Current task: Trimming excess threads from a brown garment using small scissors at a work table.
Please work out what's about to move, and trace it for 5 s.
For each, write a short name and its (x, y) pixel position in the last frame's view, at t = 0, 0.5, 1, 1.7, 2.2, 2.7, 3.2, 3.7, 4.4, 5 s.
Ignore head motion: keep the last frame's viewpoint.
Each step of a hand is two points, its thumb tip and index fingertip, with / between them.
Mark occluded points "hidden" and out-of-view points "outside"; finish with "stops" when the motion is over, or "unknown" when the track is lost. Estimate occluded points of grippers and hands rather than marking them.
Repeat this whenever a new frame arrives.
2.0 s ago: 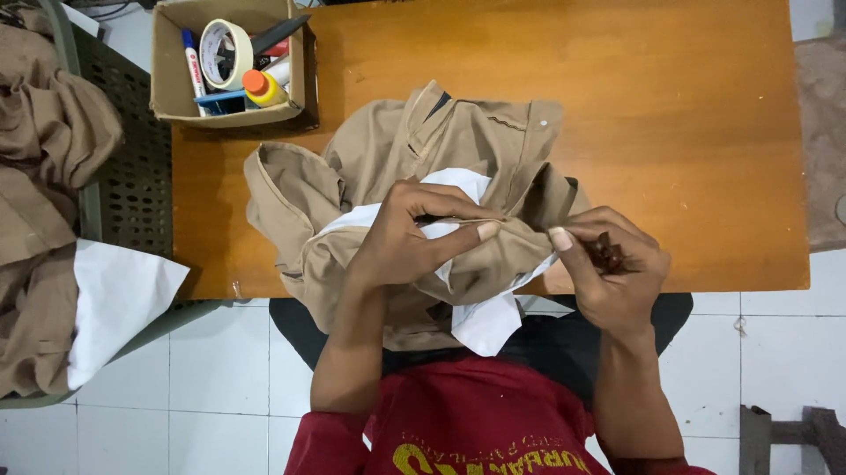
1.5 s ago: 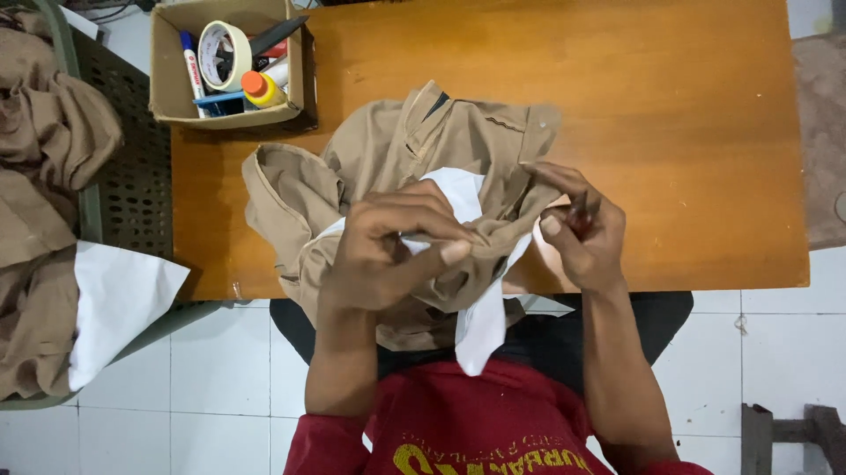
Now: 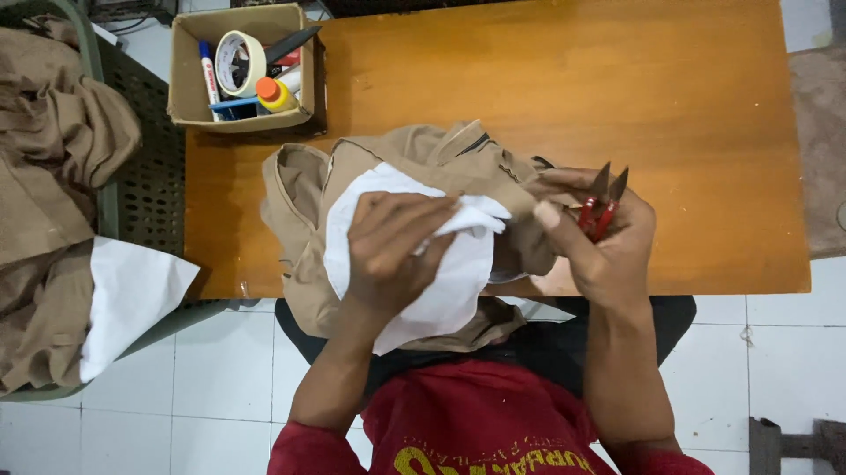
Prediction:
brown trousers with white pockets: (416, 231) (423, 222) (405, 213) (402, 204) (388, 181) (409, 162) (409, 167) (423, 196) (436, 219) (458, 251)
red thread snips: (601, 206) (562, 238) (622, 197) (556, 201) (698, 120) outside outside (510, 234) (591, 206) (687, 237)
left hand: (462, 223)/(460, 212) (383, 161)/(380, 159) (244, 123)/(257, 96) (335, 97)/(330, 110) (126, 64)/(142, 138) outside (438, 210)/(438, 140) (417, 183)/(424, 162) (417, 177)/(412, 145) (505, 188)/(538, 185)
right hand: (533, 209)/(549, 179) (535, 207)/(553, 193) (556, 170)/(569, 185) (509, 179)/(564, 140) (638, 90)/(648, 111) outside outside/(601, 6) (490, 216)/(503, 219) (542, 206)/(559, 226) (626, 294)/(639, 272)

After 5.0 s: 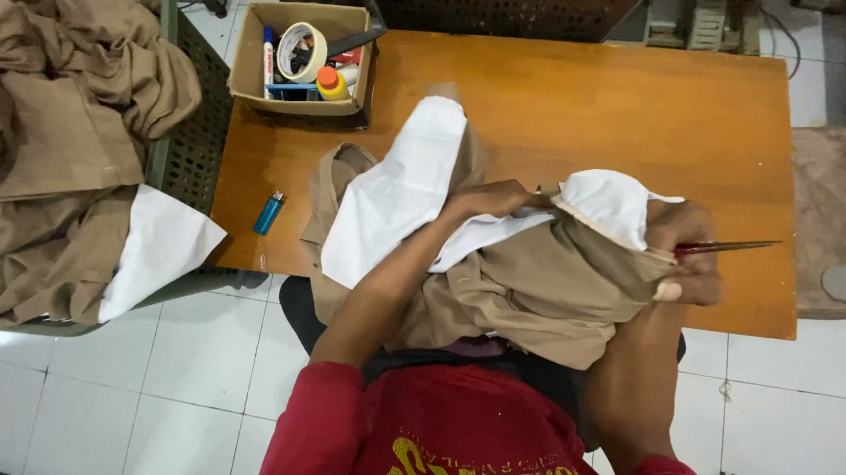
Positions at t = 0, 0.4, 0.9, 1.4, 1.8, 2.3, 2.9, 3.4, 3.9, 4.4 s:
brown trousers with white pockets: (482, 251) (507, 226) (505, 196) (491, 209) (491, 210) (484, 213) (487, 211) (489, 211) (478, 211) (476, 211)
red thread snips: (714, 247) (805, 231) (784, 158) (738, 177) (736, 193) (710, 204) (728, 172) (700, 157) (634, 202) (573, 180)
left hand: (527, 204)/(558, 205) (418, 106)/(418, 121) (401, 170)/(353, 191) (394, 193)/(361, 223) (375, 154)/(341, 130) (386, 158)/(379, 149) (385, 154)/(373, 147) (367, 145)/(357, 158) (395, 151)/(371, 149) (415, 164)/(391, 151)
right hand: (654, 290)/(663, 278) (727, 220)/(740, 233) (690, 142)/(720, 136) (685, 155)/(690, 168) (681, 182)/(686, 190) (658, 177)/(666, 182) (681, 179)/(679, 184) (661, 180)/(656, 182) (605, 188)/(615, 173) (553, 168)/(538, 148)

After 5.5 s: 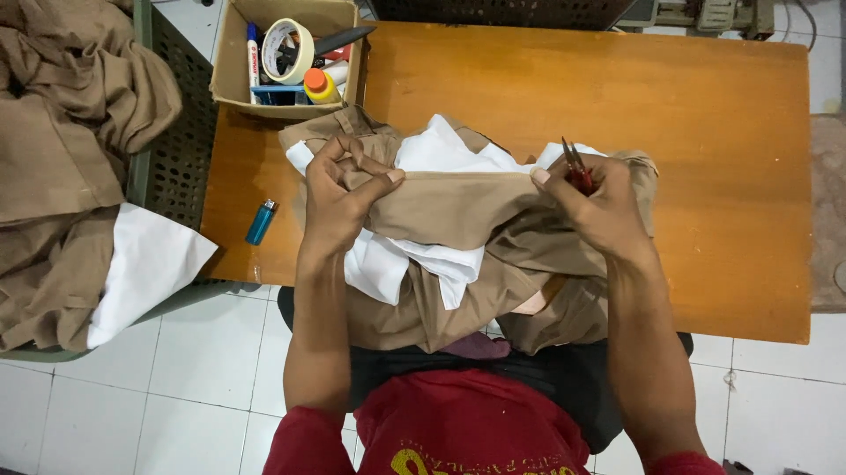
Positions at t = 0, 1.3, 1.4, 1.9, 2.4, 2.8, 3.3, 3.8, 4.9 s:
brown trousers with white pockets: (476, 231) (478, 232) (478, 233) (471, 221) (470, 227) (461, 230) (493, 234) (478, 229) (508, 221)
red thread snips: (576, 169) (628, 223) (628, 235) (583, 275) (648, 250) (615, 250) (717, 253) (662, 219) (783, 238)
left hand: (394, 170)/(358, 162) (383, 196)/(358, 168) (389, 194)/(356, 154) (537, 234)/(543, 217) (477, 208)/(489, 207) (436, 189)/(451, 188) (403, 174)/(411, 161) (470, 141)/(463, 121) (394, 146)/(415, 124)
right hand: (540, 176)/(544, 193) (610, 180)/(606, 190) (612, 192)/(602, 198) (567, 223)/(564, 227) (604, 231)/(618, 204) (571, 273)/(570, 255) (663, 198)/(684, 211) (585, 194)/(616, 188) (713, 166)/(748, 213)

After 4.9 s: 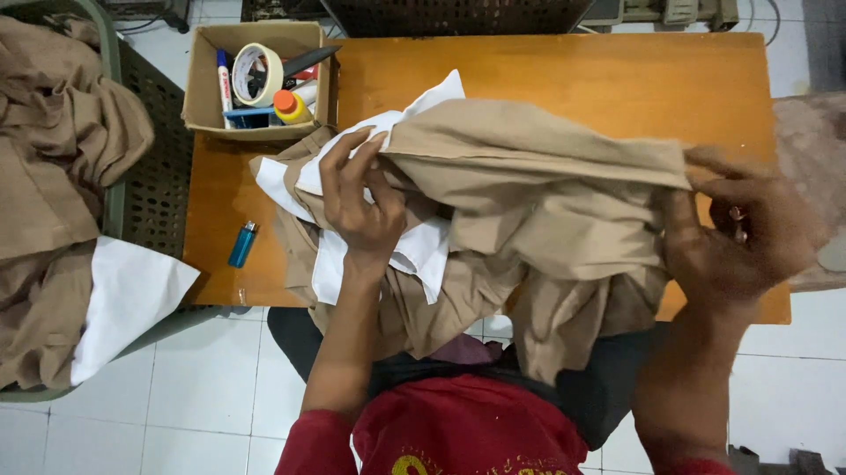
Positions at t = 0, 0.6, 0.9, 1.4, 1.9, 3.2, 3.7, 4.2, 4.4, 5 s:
brown trousers with white pockets: (476, 224) (441, 229) (440, 229) (449, 209) (441, 227) (452, 223) (453, 220) (457, 224) (459, 226) (454, 235)
red thread snips: (738, 222) (619, 211) (635, 243) (698, 221) (609, 267) hidden (513, 255) (733, 230) (749, 243) (618, 154)
left hand: (359, 160)/(377, 137) (341, 154)/(349, 138) (328, 154)/(334, 136) (304, 156)/(299, 140) (319, 171)/(322, 162) (461, 160)/(452, 177) (454, 163)/(448, 183) (460, 176)/(444, 192) (458, 183)/(443, 194) (451, 246)/(421, 235)
right hand: (667, 157)/(704, 200) (570, 236)/(589, 216) (597, 259)/(608, 249) (655, 171)/(679, 193) (557, 265)/(580, 242) (521, 197)/(539, 197) (500, 238)/(481, 238) (704, 199)/(705, 209) (730, 227)/(757, 222) (572, 182)/(564, 142)

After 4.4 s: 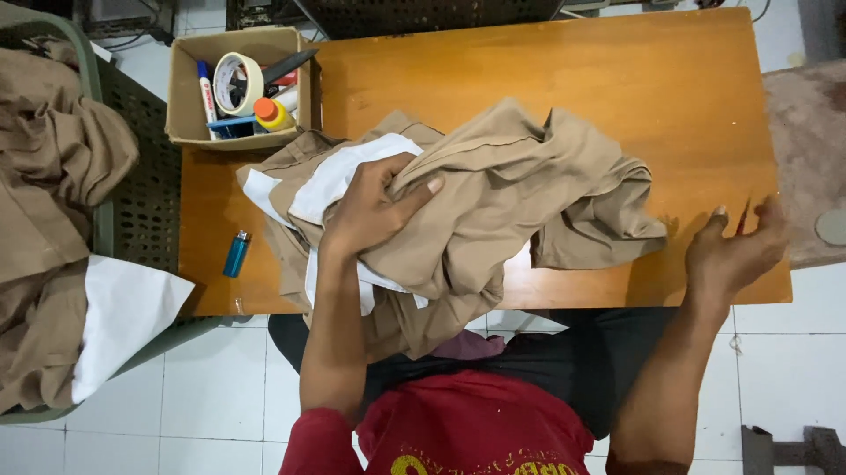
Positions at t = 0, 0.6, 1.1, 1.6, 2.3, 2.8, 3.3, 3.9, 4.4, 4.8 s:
brown trousers with white pockets: (443, 222) (440, 231) (437, 228) (435, 226) (410, 213) (417, 221) (404, 207) (402, 221) (404, 221) (410, 216)
red thread snips: (743, 220) (600, 139) (679, 206) (699, 199) (598, 203) (546, 234) (630, 214) (565, 267) (570, 241) (647, 251)
left hand: (438, 178)/(425, 191) (437, 242)/(405, 234) (396, 239)/(362, 178) (327, 200)/(309, 209) (250, 144)/(262, 148) (253, 165)/(281, 189) (203, 156)/(229, 201) (199, 166)/(211, 163) (227, 180)/(225, 176) (255, 190)/(253, 185)
right hand: (723, 205)/(750, 198) (555, 170)/(546, 130) (620, 192)/(644, 191) (625, 171)/(644, 165) (575, 190)/(575, 193) (534, 253)/(527, 216) (600, 171)/(607, 178) (527, 261)/(532, 240) (532, 232)/(529, 217) (617, 203)/(613, 213)

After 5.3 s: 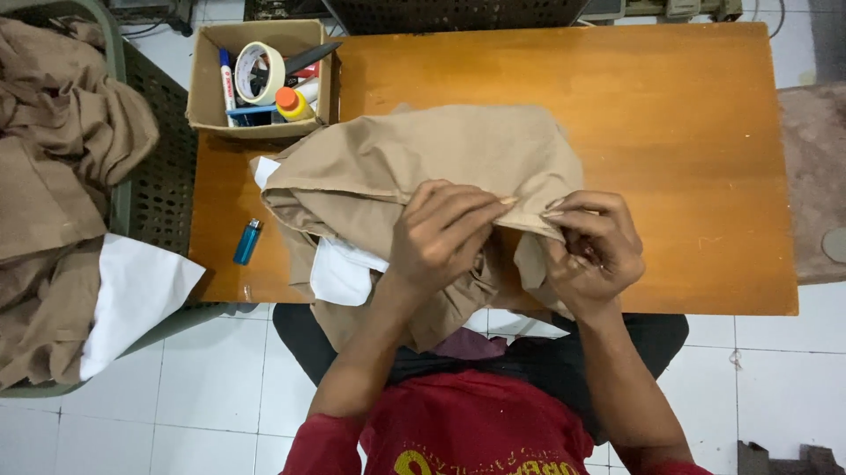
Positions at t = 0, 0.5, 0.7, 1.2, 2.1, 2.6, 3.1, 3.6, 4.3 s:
red thread snips: (588, 253) (571, 267) (559, 275) (570, 267) (574, 285) (605, 262) (579, 297) (592, 282) (607, 307)
left hand: (497, 213)/(503, 208) (486, 203)/(500, 204) (485, 204)/(498, 205) (513, 225)/(502, 206) (462, 195)/(463, 190) (401, 199)/(401, 205) (364, 187)/(366, 189) (361, 190)/(361, 192) (355, 194)/(351, 196)
right hand: (546, 207)/(549, 216) (512, 242)/(526, 225) (512, 237)/(521, 229) (538, 228)/(531, 227) (536, 281)/(546, 272) (580, 225)/(586, 239) (560, 270)/(563, 264) (543, 274)/(556, 258) (555, 283)/(574, 264)

